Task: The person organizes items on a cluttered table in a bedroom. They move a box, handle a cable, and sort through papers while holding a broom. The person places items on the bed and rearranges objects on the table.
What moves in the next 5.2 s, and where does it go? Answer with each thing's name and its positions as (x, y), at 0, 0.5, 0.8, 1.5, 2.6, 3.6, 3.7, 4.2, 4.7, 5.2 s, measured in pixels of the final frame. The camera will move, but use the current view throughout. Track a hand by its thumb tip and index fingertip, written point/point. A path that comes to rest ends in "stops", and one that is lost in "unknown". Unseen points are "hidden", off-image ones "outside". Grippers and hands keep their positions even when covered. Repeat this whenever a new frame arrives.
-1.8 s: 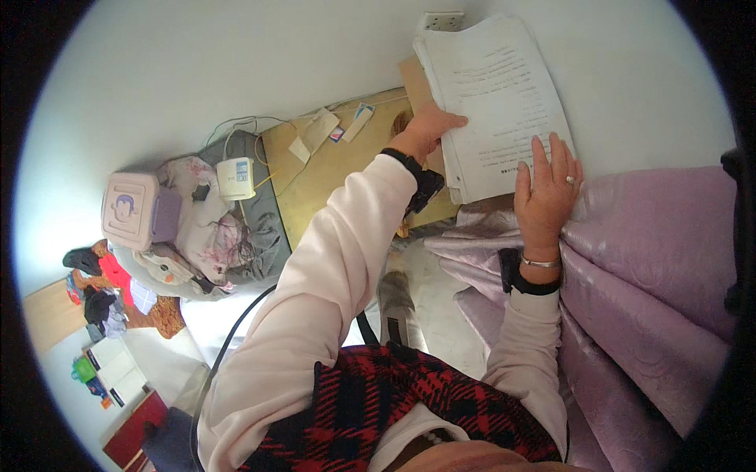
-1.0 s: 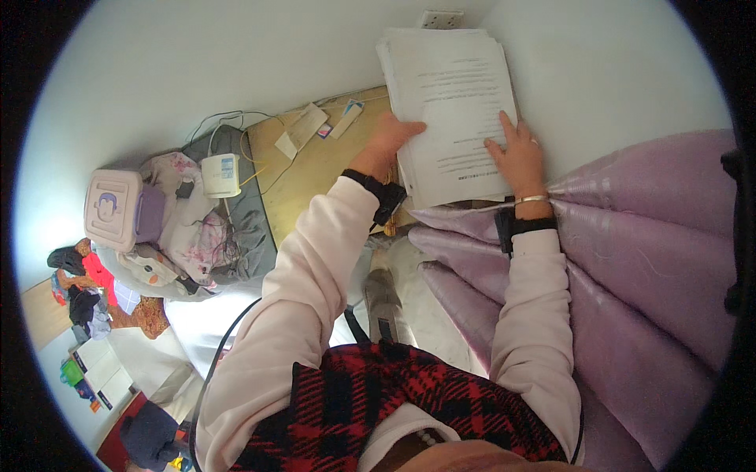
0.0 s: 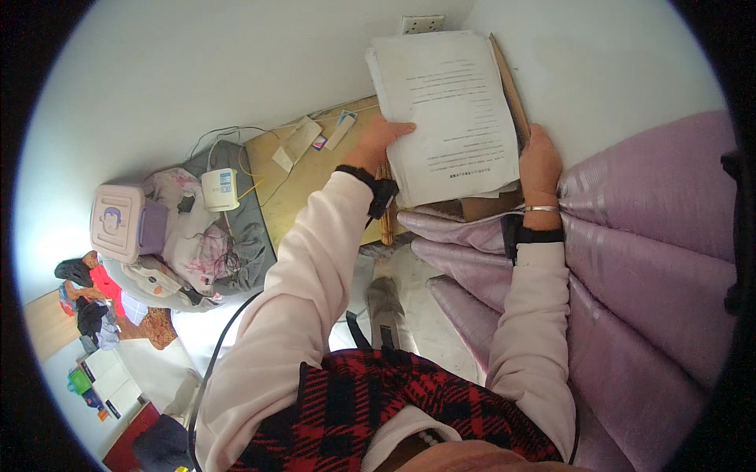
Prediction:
folded off-white paper slip: (297, 143) (297, 143) (297, 143) (297, 143) (297, 143) (316, 177) (315, 179) (321, 188) (312, 203) (312, 203)
small blue and pink card packet: (319, 143) (319, 143) (319, 143) (319, 143) (319, 143) (319, 143) (319, 143) (319, 143) (318, 159) (320, 171)
left hand: (417, 125)/(414, 112) (428, 133)/(426, 123) (425, 139)/(422, 121) (416, 152)/(402, 142) (270, 253)/(266, 243) stops
right hand: (530, 139)/(532, 132) (524, 99)/(524, 87) (510, 65)/(512, 63) (460, 149)/(470, 113) (329, 157)/(327, 145) (334, 175)/(338, 163) (334, 177)/(340, 169) (345, 195)/(348, 196) (343, 165)/(344, 156) (339, 164)/(345, 157)

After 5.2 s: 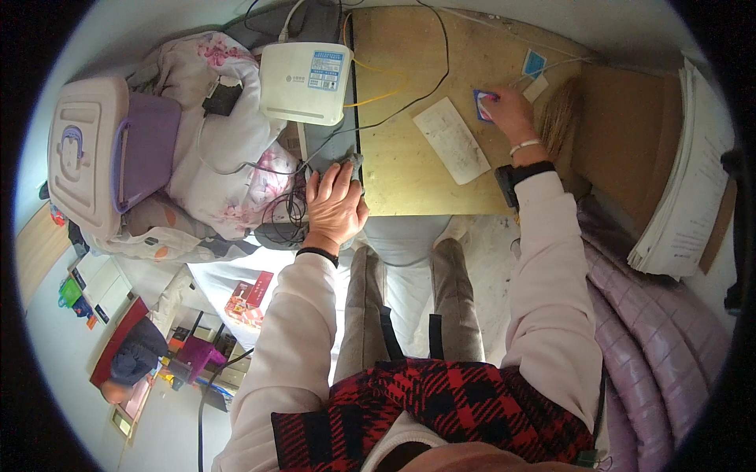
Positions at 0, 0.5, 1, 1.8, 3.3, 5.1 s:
small blue and pink card packet: (484, 105) (527, 70) (510, 89) (490, 116) (444, 131) (524, 342)
small light blue card: (534, 63) (516, 70) (499, 78) (473, 113) hidden (502, 441)
cream rectangular strip: (535, 88) (535, 88) (535, 88) (535, 88) (535, 88) (500, 139)
left hand: (358, 200)/(355, 188) (359, 201)/(356, 188) (359, 202)/(357, 188) (360, 200)/(355, 190) (359, 198)/(354, 189) (473, 224)/(481, 206)
right hand: (490, 96)/(497, 90) (531, 64)/(541, 52) (512, 84)/(517, 79) (495, 102)/(499, 99) (455, 137)/(458, 125) (518, 280)/(566, 212)

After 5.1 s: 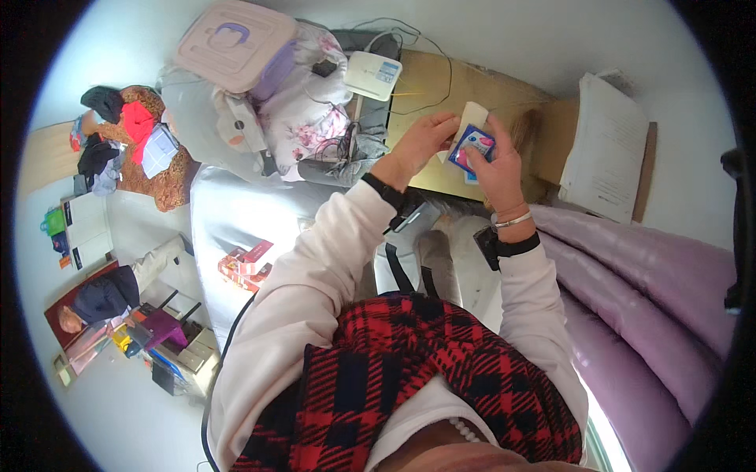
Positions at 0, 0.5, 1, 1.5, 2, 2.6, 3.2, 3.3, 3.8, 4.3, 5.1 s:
folded off-white paper slip: (446, 143) (446, 143) (446, 143) (446, 143) (446, 143) (446, 143) (446, 143) (446, 143) (446, 143) (442, 143) (459, 125)
small blue and pink card packet: (472, 149) (537, 135) hidden hidden (222, 238) stops
cream rectangular strip: (470, 120) (454, 50) (431, 127) (285, 195) (226, 247) stops
left hand: (450, 126)/(454, 126) (473, 89)/(469, 80) (409, 134)/(414, 108) (241, 218)/(241, 213) (233, 267)/(229, 265) (317, 221)/(317, 220) (372, 215)/(363, 216) (383, 212)/(373, 213) (417, 154)/(412, 149) (428, 130)/(421, 127) (449, 155)/(454, 148)
right hand: (471, 149)/(488, 115) (530, 123)/(546, 100) (418, 123)/(415, 99) (347, 121)/(349, 105) (354, 160)/(351, 148) (405, 200)/(406, 196) (444, 229)/(449, 219) (447, 221)/(454, 211) (447, 176)/(455, 167) (443, 179)/(454, 166) (491, 136)/(470, 127)

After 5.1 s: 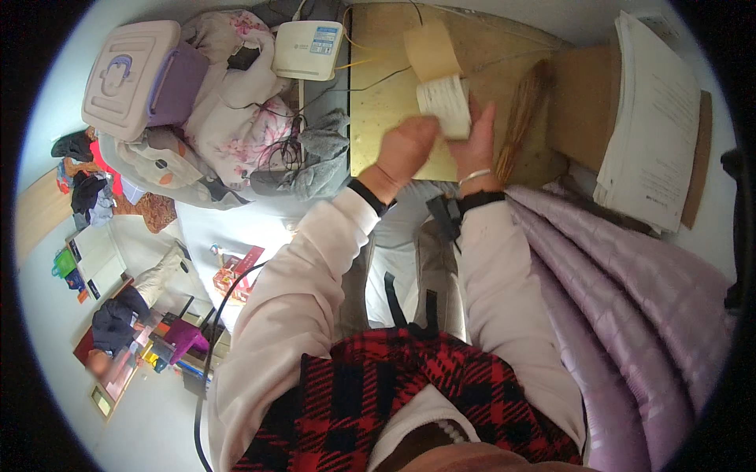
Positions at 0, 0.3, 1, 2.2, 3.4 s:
folded off-white paper slip: (441, 94) (444, 110) (573, 71) (377, 160) (269, 157)
left hand: (434, 138)/(439, 128) (410, 112)/(405, 99) (363, 89)/(370, 82) (379, 150)/(381, 142) (274, 114)/(291, 78)
right hand: (492, 103)/(461, 91) (481, 111)/(471, 103) (532, 90)/(537, 95) (559, 57)/(531, 41) (356, 207)/(369, 184)

